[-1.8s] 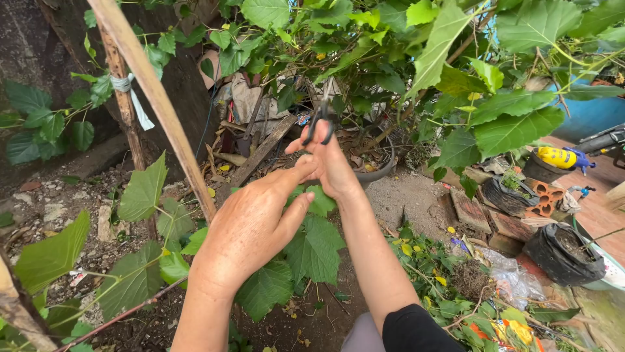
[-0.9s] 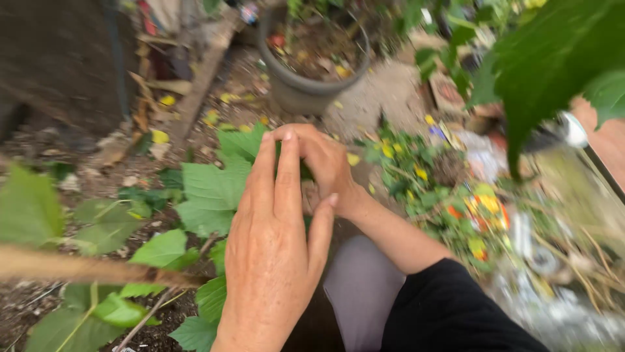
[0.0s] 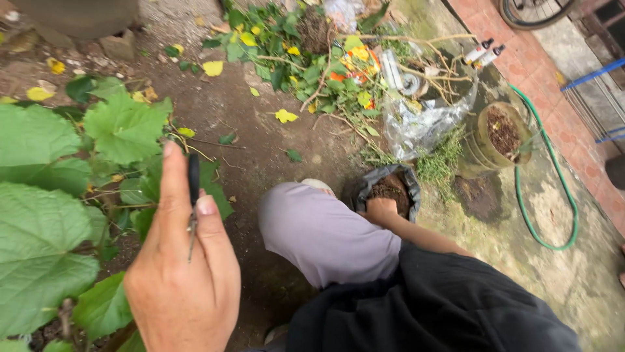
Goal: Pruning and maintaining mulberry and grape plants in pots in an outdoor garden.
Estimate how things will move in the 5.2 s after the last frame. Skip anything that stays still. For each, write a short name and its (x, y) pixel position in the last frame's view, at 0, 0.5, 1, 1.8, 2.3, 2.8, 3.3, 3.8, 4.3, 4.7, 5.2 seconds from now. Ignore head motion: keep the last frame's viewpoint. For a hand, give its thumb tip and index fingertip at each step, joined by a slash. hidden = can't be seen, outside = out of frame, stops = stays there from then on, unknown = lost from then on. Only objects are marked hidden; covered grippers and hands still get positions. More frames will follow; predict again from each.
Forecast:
black and red scissors: (193, 196) (169, 203) (180, 194) (165, 131) (150, 137) (47, 183) (91, 169) (82, 172) (113, 189) (64, 174) (75, 195)
black plastic grow bag of soil: (387, 194) (392, 198) (371, 153) (255, 114) stops
left hand: (205, 199)/(165, 144) (184, 213)/(140, 163) (195, 207)/(146, 163) (177, 134)/(118, 88) (162, 131)/(90, 71) (71, 171)/outside (77, 190)/outside (41, 171)/outside (89, 190)/outside (51, 188)/outside (53, 206)/outside
right hand: (354, 216)/(373, 210) (358, 200)/(370, 203) (361, 117)/(371, 124) (181, 100)/(170, 95) (172, 186)/(145, 135) (125, 77)/(117, 78) outside outside outside outside outside

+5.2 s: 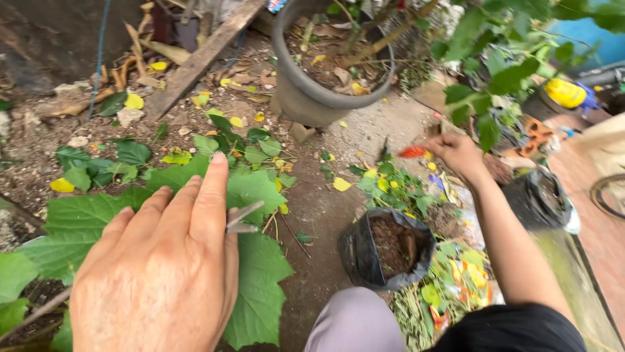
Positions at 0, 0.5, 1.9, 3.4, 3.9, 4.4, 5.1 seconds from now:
black and red scissors: (236, 221) (259, 221) (320, 285) hidden hidden hidden (330, 110)
bunch of dry brown leaves: (344, 78) (344, 78) (331, 84) hidden hidden hidden (420, 222)
left hand: (220, 216)/(211, 155) (257, 228)/(246, 173) (312, 267)/(307, 216) unknown
right hand: (426, 146)/(427, 146) (401, 207)/(402, 201) (331, 84)/(340, 86) (353, 92)/(339, 82) (307, 65)/(306, 56) (320, 63)/(319, 60) (402, 152)/(401, 148)

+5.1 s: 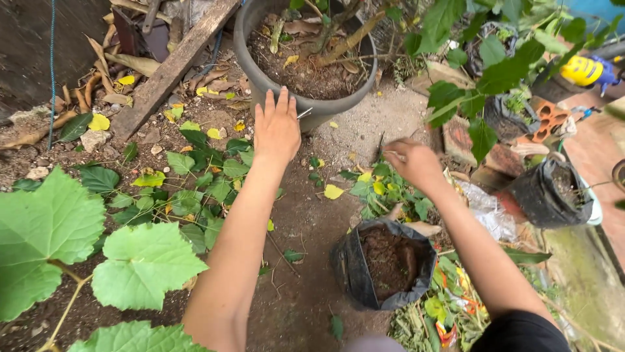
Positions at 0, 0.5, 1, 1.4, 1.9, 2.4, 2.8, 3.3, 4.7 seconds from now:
black and red scissors: (301, 115) (300, 112) (301, 110) (305, 112) (266, 128) (265, 128) (263, 129) (268, 127) (316, 111)
right hand: (385, 153)/(384, 149) (340, 74)/(342, 71) (357, 87)/(357, 76) (399, 140)/(395, 132) (274, 49)/(263, 39) (271, 51)/(268, 36) (275, 61)/(264, 47) (281, 58)/(264, 41) (353, 83)/(355, 75)

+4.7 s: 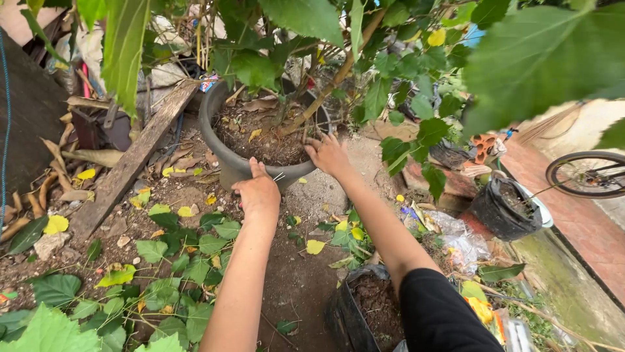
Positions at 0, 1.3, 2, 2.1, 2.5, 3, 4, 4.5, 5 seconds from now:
right hand: (307, 148)/(308, 140) (305, 152)/(303, 146) (321, 109)/(322, 89) (315, 98)/(322, 77) (309, 81)/(321, 55) (309, 75)/(320, 53) (292, 123)/(296, 90) (309, 74)/(338, 47) (311, 78)/(323, 54)

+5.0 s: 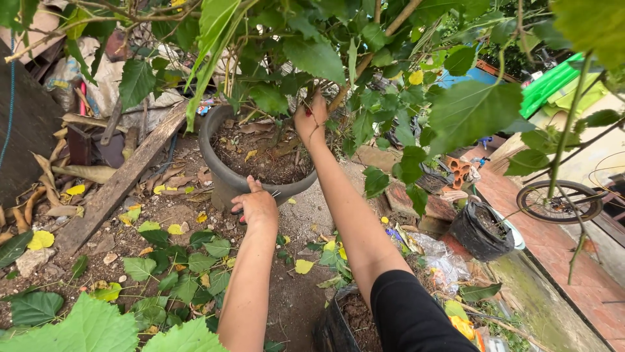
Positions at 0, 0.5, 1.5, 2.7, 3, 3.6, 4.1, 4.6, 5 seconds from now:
black and red scissors: (273, 195) (239, 209) (271, 196) (269, 195) (269, 191) (259, 212) (235, 252) (227, 243) (239, 228)
left hand: (263, 200)/(254, 177) (263, 200)/(253, 178) (262, 202)/(256, 179) (257, 203)/(252, 178) (258, 198)/(253, 175) (245, 223)/(238, 200) (228, 235)/(231, 226) (217, 210)/(216, 198) (224, 201)/(228, 189)
right hand: (306, 106)/(318, 85) (289, 118)/(316, 93) (435, 83)/(432, 68) (403, 72)/(408, 80) (402, 72)/(407, 75) (456, 162)/(449, 153) (275, 210)/(273, 202) (227, 244)/(224, 230) (251, 228)/(252, 210)

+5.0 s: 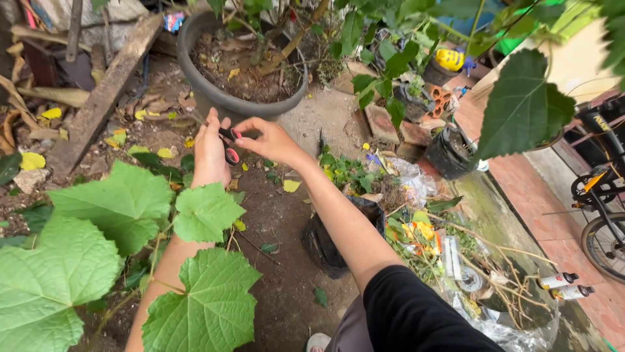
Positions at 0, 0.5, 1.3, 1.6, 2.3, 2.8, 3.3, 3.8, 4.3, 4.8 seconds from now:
black and red scissors: (227, 143) (222, 138) (227, 140) (232, 139) (225, 135) (233, 137) (242, 144) (273, 148) (319, 110) (300, 92)
left hand: (210, 117)/(211, 106) (216, 119)/(218, 110) (221, 120)/(225, 112) (227, 118)/(231, 109) (219, 115)/(222, 107) (227, 119)/(228, 110) (231, 120)/(229, 109) (254, 113)/(250, 99) (270, 111)/(257, 106) (258, 108)/(256, 102)
right hand: (238, 141)/(238, 126) (344, 94)/(343, 76) (331, 92)/(329, 73) (318, 91)/(320, 80) (321, 75)/(325, 72) (292, 97)/(297, 84) (247, 156)/(244, 130) (264, 161)/(266, 144) (311, 102)/(316, 117) (293, 89)/(304, 109)

